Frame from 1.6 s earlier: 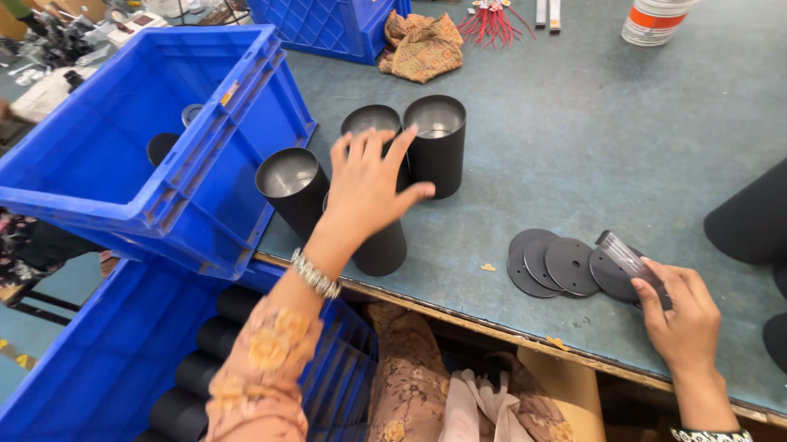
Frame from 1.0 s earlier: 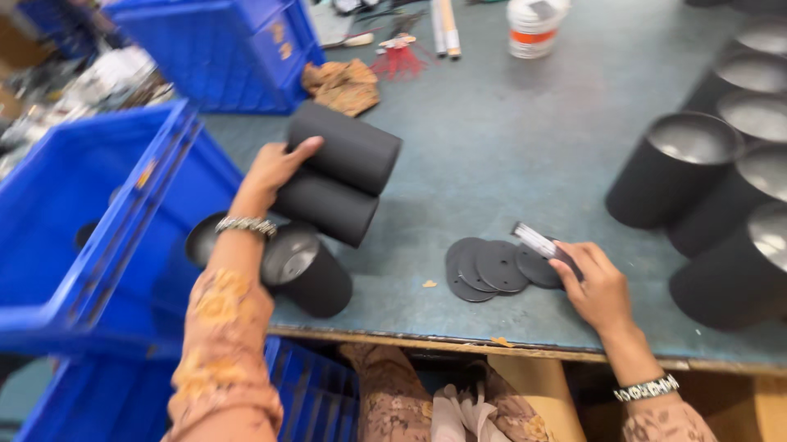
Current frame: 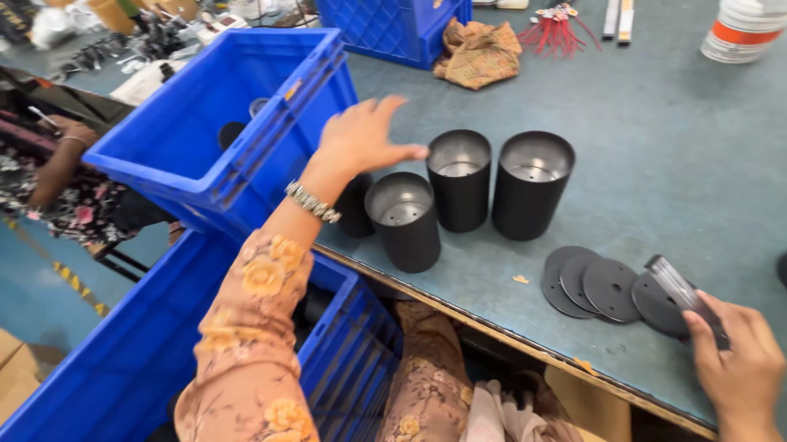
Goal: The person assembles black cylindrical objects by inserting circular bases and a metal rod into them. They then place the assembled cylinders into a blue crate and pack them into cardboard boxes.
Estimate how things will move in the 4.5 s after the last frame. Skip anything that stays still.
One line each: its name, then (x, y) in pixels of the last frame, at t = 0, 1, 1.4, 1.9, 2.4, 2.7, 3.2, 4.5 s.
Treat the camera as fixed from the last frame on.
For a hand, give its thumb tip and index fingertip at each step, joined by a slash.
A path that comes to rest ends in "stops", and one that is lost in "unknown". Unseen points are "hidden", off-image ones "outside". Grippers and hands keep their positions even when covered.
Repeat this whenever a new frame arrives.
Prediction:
black metal cylinder: (354, 206) (356, 115) (347, 164) (317, 230) (332, 216) (340, 217) (339, 208) outside
black metal cylinder: (405, 221) (405, 221) (405, 221) (405, 221) (405, 221) (405, 221) (407, 220) (196, 410)
left hand: (421, 156)/(399, 103) (293, 117)/(318, 71) (312, 181)/(269, 96) (344, 221)/(327, 172) (354, 231)/(341, 177) (375, 225)/(369, 168) (409, 251)/(371, 215) (184, 393)/(164, 417)
right hand: (692, 314)/(707, 305) (686, 312)/(701, 300) (678, 317)/(692, 303) (689, 313)/(702, 300) (692, 306)/(707, 295) (697, 311)/(712, 300) (706, 330)/(716, 315) unknown

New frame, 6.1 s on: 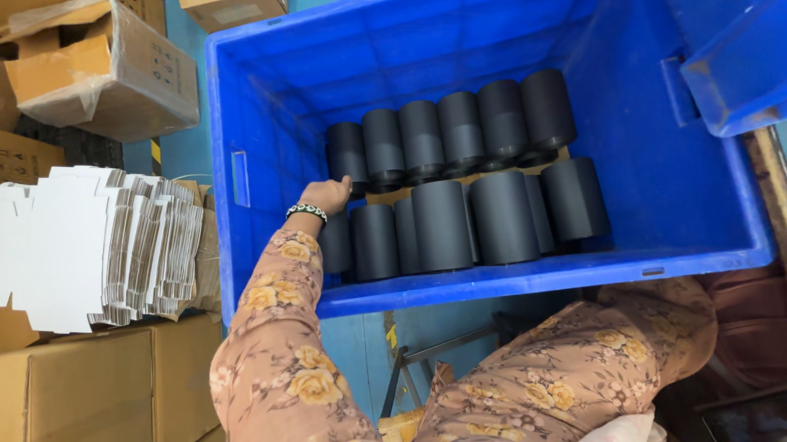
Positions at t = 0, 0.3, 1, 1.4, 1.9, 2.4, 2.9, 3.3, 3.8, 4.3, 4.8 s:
left hand: (356, 185)/(350, 181) (357, 195)/(352, 188) (377, 123)/(373, 114) (644, 220)/(660, 213) outside outside outside outside outside outside outside

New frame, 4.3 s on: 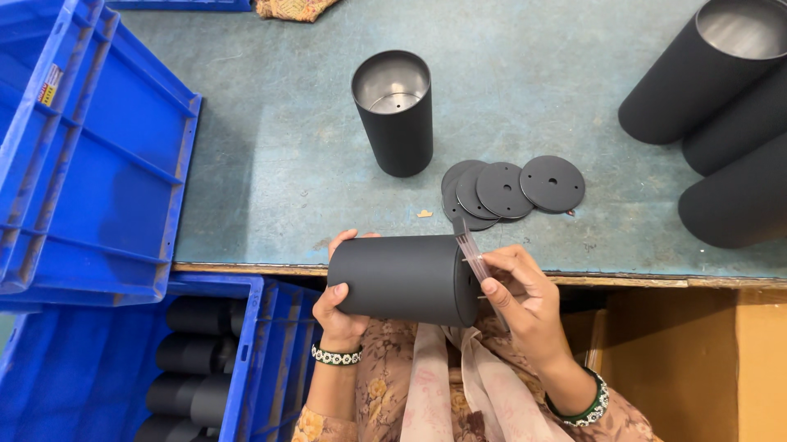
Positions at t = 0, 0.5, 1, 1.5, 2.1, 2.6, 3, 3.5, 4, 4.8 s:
black metal cylinder: (402, 280) (419, 291) (420, 371) (417, 327) (410, 309) (414, 302) (421, 305) (441, 322) (451, 327) (458, 330)
clear bar tool with pins: (480, 273) (493, 272) (470, 385) (485, 332) (475, 278) (474, 298) (462, 294) (481, 316) (490, 319) (543, 331)
black round base disc: (466, 285) (490, 292) (448, 371) (466, 325) (461, 300) (450, 292) (456, 297) (466, 321) (473, 326) (478, 329)
left hand: (344, 285)/(355, 230) (364, 315)/(361, 254) (382, 338)/(427, 323) (356, 332)/(378, 284) (350, 334)/(351, 278) (348, 320)/(364, 276) (355, 316)/(377, 277) (387, 309)/(421, 285) (394, 308)/(432, 287) (393, 314)/(429, 290)
right hand: (486, 283)/(479, 261) (494, 286)/(491, 256) (469, 433)/(438, 387) (483, 344)/(500, 269) (491, 313)/(474, 267) (485, 307)/(469, 259) (486, 307)/(457, 283) (481, 339)/(477, 339) (480, 345)/(484, 338) (523, 328)/(508, 309)

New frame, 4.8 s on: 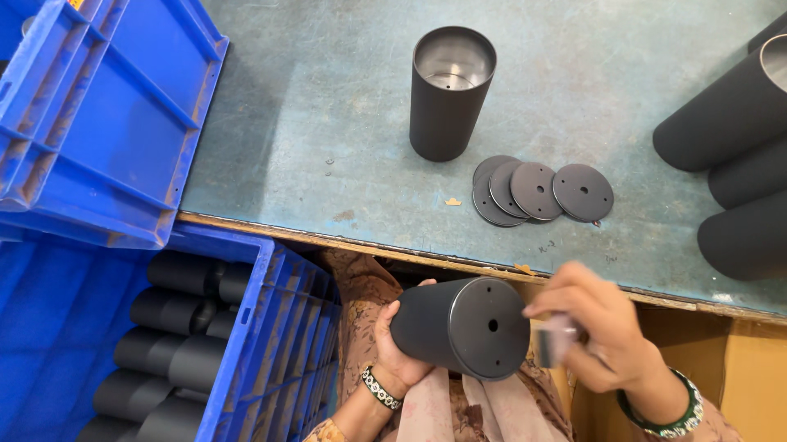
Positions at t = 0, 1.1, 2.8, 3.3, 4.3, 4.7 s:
black metal cylinder: (457, 325) (448, 320) outside outside outside outside
clear bar tool with pins: (559, 336) (511, 333) hidden (521, 303) hidden hidden
black round base disc: (491, 327) (494, 321) hidden (572, 186) stops
left hand: (397, 300)/(435, 281) (391, 302)/(419, 281) outside/(148, 428) (158, 427)/(137, 426) (260, 352)/(210, 324) (261, 319)/(208, 291)
right hand: (537, 331)/(528, 310) (513, 349)/(504, 319) unknown

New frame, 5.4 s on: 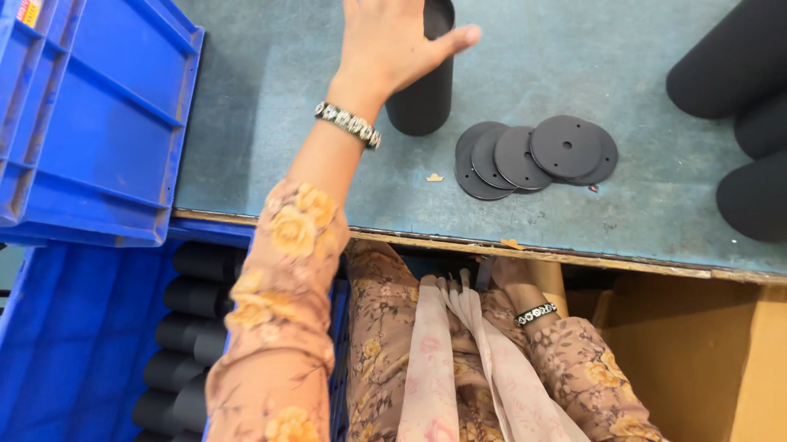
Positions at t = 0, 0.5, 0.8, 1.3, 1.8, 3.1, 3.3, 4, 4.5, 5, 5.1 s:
black metal cylinder: (421, 80) (349, 120) (326, 216) (372, 241) (381, 249) (392, 220) (393, 218) (400, 206) (401, 205) (418, 147) (406, 148)
clear bar tool with pins: hidden (450, 267) (420, 312) (464, 237) (463, 248) (443, 216) (456, 202) (473, 190) (474, 175) (559, 143) (568, 125)
black round base disc: hidden (412, 116) (388, 195) (436, 235) (450, 248) (430, 202) (453, 198) (460, 182) (463, 181) (537, 147) (528, 158)
right hand: (459, 234)/(471, 227) (439, 260)/(430, 258) (438, 316)/(430, 291) (471, 238)/(461, 218) (463, 251)/(454, 226) (453, 219)/(428, 192) (474, 220)/(460, 187) (490, 196)/(476, 196) (481, 198)/(470, 154) (568, 139)/(556, 122) (572, 136)/(556, 120)

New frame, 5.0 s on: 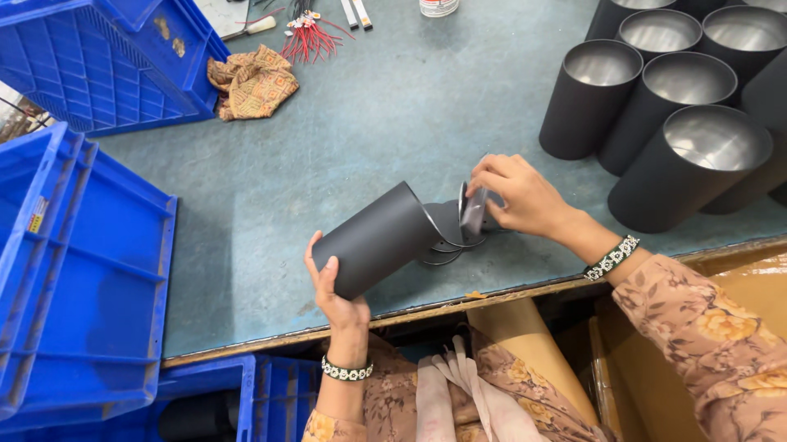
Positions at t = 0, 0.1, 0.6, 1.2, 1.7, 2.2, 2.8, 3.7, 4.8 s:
black metal cylinder: (376, 241) (367, 244) (350, 319) (355, 298) (326, 260) (369, 280) (418, 289) (409, 335) (454, 316)
clear bar tool with pins: (477, 206) (479, 193) (471, 195) (510, 159) (514, 183) (514, 183) (514, 183) (514, 183) (505, 266)
black round base disc: (469, 214) (466, 223) (475, 237) (475, 237) (475, 237) (477, 232) (444, 280) (460, 329) (487, 303)
left hand: (333, 261)/(316, 232) (324, 269)/(307, 239) (282, 328)/(304, 269) (293, 304)/(318, 252) (310, 285)/(341, 241) (323, 297)/(353, 259) (352, 304)/(374, 261) (343, 344)/(363, 289) (386, 319)/(417, 286)
right hand: (488, 201)/(473, 192) (491, 198)/(474, 190) (480, 205)/(473, 184) (522, 180)/(528, 157) (477, 239)/(472, 196) (472, 267)/(466, 204) (435, 343)/(409, 262) (467, 364)/(438, 288) (542, 271)/(517, 249)

